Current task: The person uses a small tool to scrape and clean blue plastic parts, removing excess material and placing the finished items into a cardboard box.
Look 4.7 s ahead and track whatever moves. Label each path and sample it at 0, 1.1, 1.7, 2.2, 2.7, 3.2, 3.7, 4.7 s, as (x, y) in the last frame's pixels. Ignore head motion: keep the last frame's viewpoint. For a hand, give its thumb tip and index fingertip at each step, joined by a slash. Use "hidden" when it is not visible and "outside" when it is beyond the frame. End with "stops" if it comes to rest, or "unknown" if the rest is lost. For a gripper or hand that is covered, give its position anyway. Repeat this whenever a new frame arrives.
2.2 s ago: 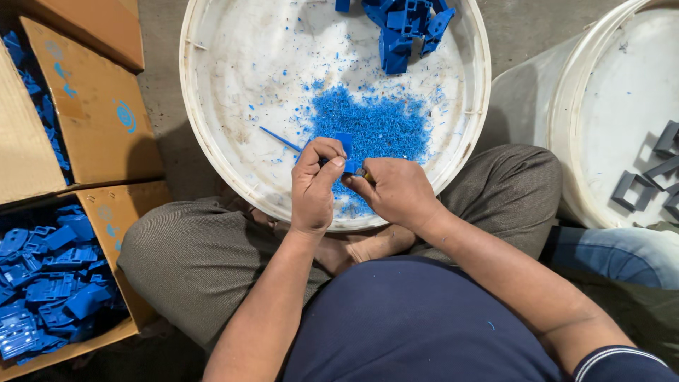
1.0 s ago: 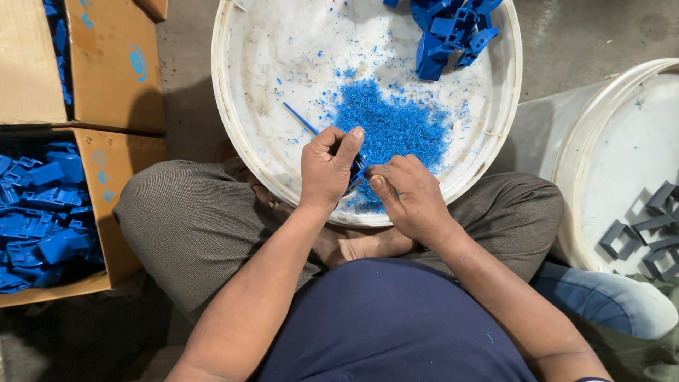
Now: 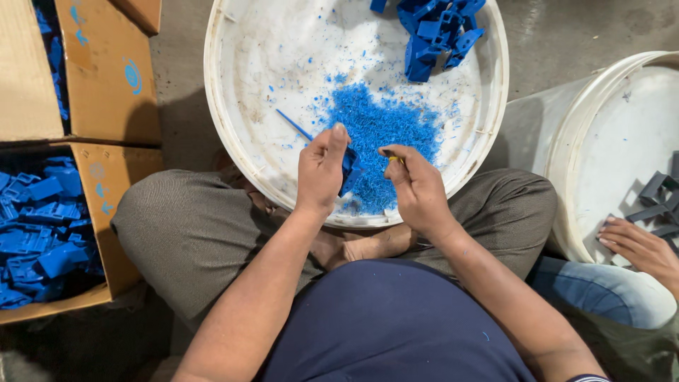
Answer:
blue plastic housing part: (347, 168) (356, 178) (360, 176) (355, 170) (354, 170) (354, 173) (354, 174) (356, 165)
yellow utility knife: (394, 159) (376, 174) (374, 184) (377, 190) (374, 183) (375, 186) (376, 186) (380, 182)
left hand: (347, 131)/(351, 151) (368, 142)/(360, 159) (365, 139)/(356, 159) (360, 133)/(353, 157) (357, 132)/(348, 157) (359, 134)/(350, 159) (357, 135)/(350, 160) (334, 131)/(343, 149)
right hand: (391, 163)/(384, 151) (352, 211)/(376, 173) (349, 206)/(379, 189) (349, 201)/(380, 194) (347, 202)/(379, 187) (347, 204)/(382, 192) (346, 205)/(377, 189) (356, 187)/(378, 192)

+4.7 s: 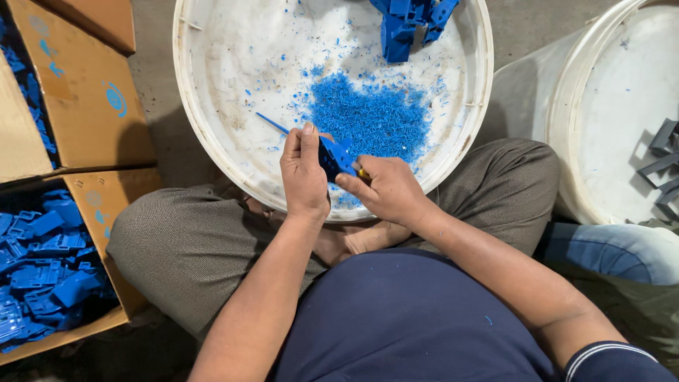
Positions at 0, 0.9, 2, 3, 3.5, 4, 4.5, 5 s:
blue plastic housing part: (335, 159) (340, 166) (345, 177) (343, 173) (345, 174) (330, 169) (330, 169) (333, 161)
yellow utility knife: (363, 173) (353, 146) (373, 168) (365, 167) (369, 189) (373, 209) (364, 196) (360, 166)
left hand: (307, 127)/(320, 144) (330, 129)/(330, 148) (352, 138)/(347, 156) (342, 137)/(339, 152) (342, 138)/(340, 151) (321, 131)/(323, 147) stops
right hand: (338, 181)/(364, 183) (354, 143)/(363, 141) (357, 176)/(378, 163) (362, 170)/(380, 163) (360, 185)/(371, 183) (354, 219)/(342, 182) (355, 225)/(341, 175) (331, 196)/(349, 164)

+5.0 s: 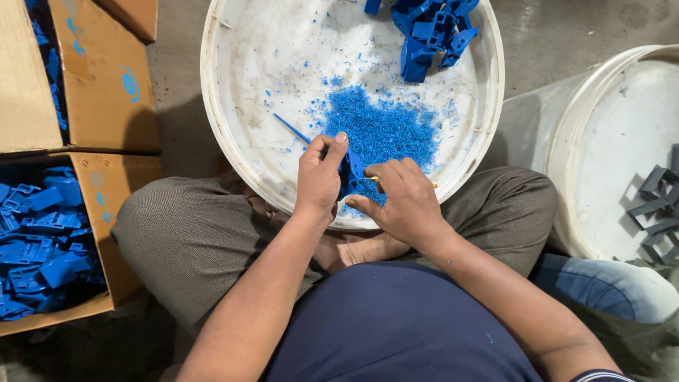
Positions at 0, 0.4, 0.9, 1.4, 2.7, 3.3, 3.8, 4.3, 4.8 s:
blue plastic housing part: (350, 172) (354, 173) (356, 175) (357, 177) (357, 183) (358, 169) (359, 156) (309, 186) (330, 202)
yellow utility knife: (378, 178) (379, 181) (379, 184) (376, 204) (377, 201) (378, 185) (377, 202) (377, 224) (359, 224)
left hand: (343, 138)/(341, 156) (346, 138)/(344, 156) (349, 139)/(347, 158) (355, 141)/(351, 157) (343, 136)/(345, 163) (374, 163)/(357, 167) (346, 150)/(351, 160) (293, 170)/(291, 166) (314, 177)/(312, 186)
right hand: (347, 204)/(367, 175) (349, 202)/(372, 182) (351, 203)/(373, 184) (351, 209)/(376, 208) (354, 207)/(381, 206) (366, 193)/(365, 190) (359, 163)/(349, 162) (377, 237)/(361, 207) (372, 248)/(351, 216)

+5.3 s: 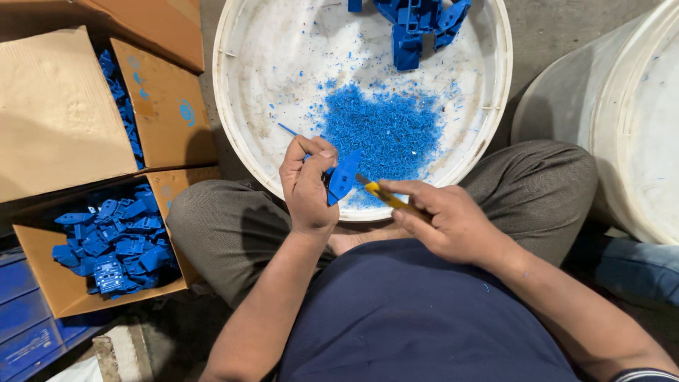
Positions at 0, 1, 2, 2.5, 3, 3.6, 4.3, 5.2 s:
blue plastic housing part: (342, 177) (347, 164) (347, 176) (349, 176) (350, 176) (350, 173) (366, 175) (366, 200)
yellow utility knife: (390, 199) (385, 177) (373, 202) (373, 193) (380, 187) (381, 189) (405, 164) (389, 206)
left hand: (325, 155)/(323, 162) (335, 152)/(327, 137) (332, 158)/(331, 164) (332, 158)/(329, 164) (334, 157)/(331, 163) (334, 152)/(331, 162) (337, 161)/(366, 152) (384, 234)/(381, 186)
right hand: (399, 215)/(383, 184) (395, 193)/(385, 164) (386, 216)/(369, 195) (394, 209)/(374, 186) (396, 207)/(378, 183) (398, 206)/(382, 182) (398, 164)/(399, 175) (399, 213)/(398, 196)

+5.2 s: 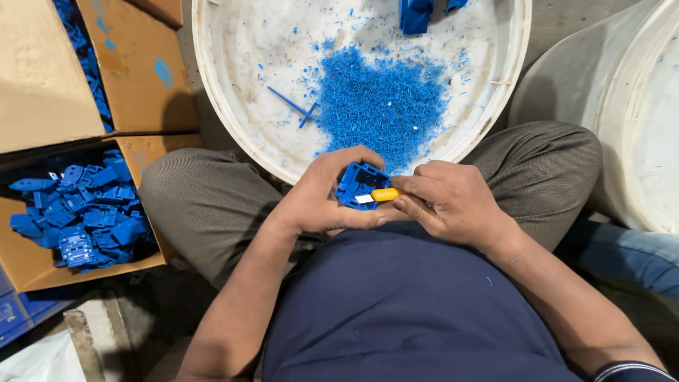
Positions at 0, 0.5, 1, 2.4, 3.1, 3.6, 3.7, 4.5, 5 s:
yellow utility knife: (386, 194) (386, 192) (387, 193) (400, 192) (397, 191) (395, 192) (394, 192) (401, 190) (396, 192)
left hand: (380, 224)/(379, 172) (399, 212)/(382, 167) (402, 210)/(380, 171) (401, 211)/(381, 166) (399, 211)/(381, 169) (398, 209)/(379, 168) (399, 208)/(377, 166) (386, 195)/(376, 163) (386, 202)/(380, 168)
right hand: (396, 202)/(395, 184) (400, 200)/(395, 182) (401, 204)/(396, 183) (404, 202)/(405, 186) (404, 200)/(402, 184) (403, 200)/(402, 186) (403, 202)/(401, 186) (408, 192)/(402, 191) (403, 195)/(408, 198)

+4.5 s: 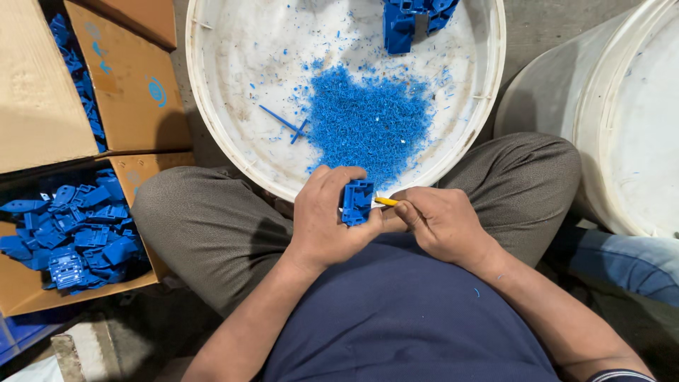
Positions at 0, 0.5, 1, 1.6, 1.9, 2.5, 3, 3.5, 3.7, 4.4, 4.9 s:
yellow utility knife: (389, 202) (384, 203) (383, 203) (386, 196) (381, 196) (375, 203) (384, 193) (382, 187) (388, 182) (387, 198) (386, 198)
left hand: (374, 208)/(363, 176) (374, 214)/(367, 181) (378, 216)/(367, 182) (396, 210)/(362, 176) (395, 216)/(364, 175) (392, 212)/(367, 180) (391, 205)/(359, 174) (394, 205)/(363, 170) (394, 203)/(362, 168) (382, 213)/(366, 177) (381, 213)/(365, 177)
right hand: (395, 204)/(391, 202) (391, 206)/(397, 208) (389, 208)/(387, 200) (395, 200)/(387, 194) (391, 198)/(391, 204) (386, 207)/(388, 212) (387, 204)/(381, 187) (392, 199)/(382, 179) (394, 192)/(386, 178) (391, 206)/(387, 189) (391, 207)/(386, 189)

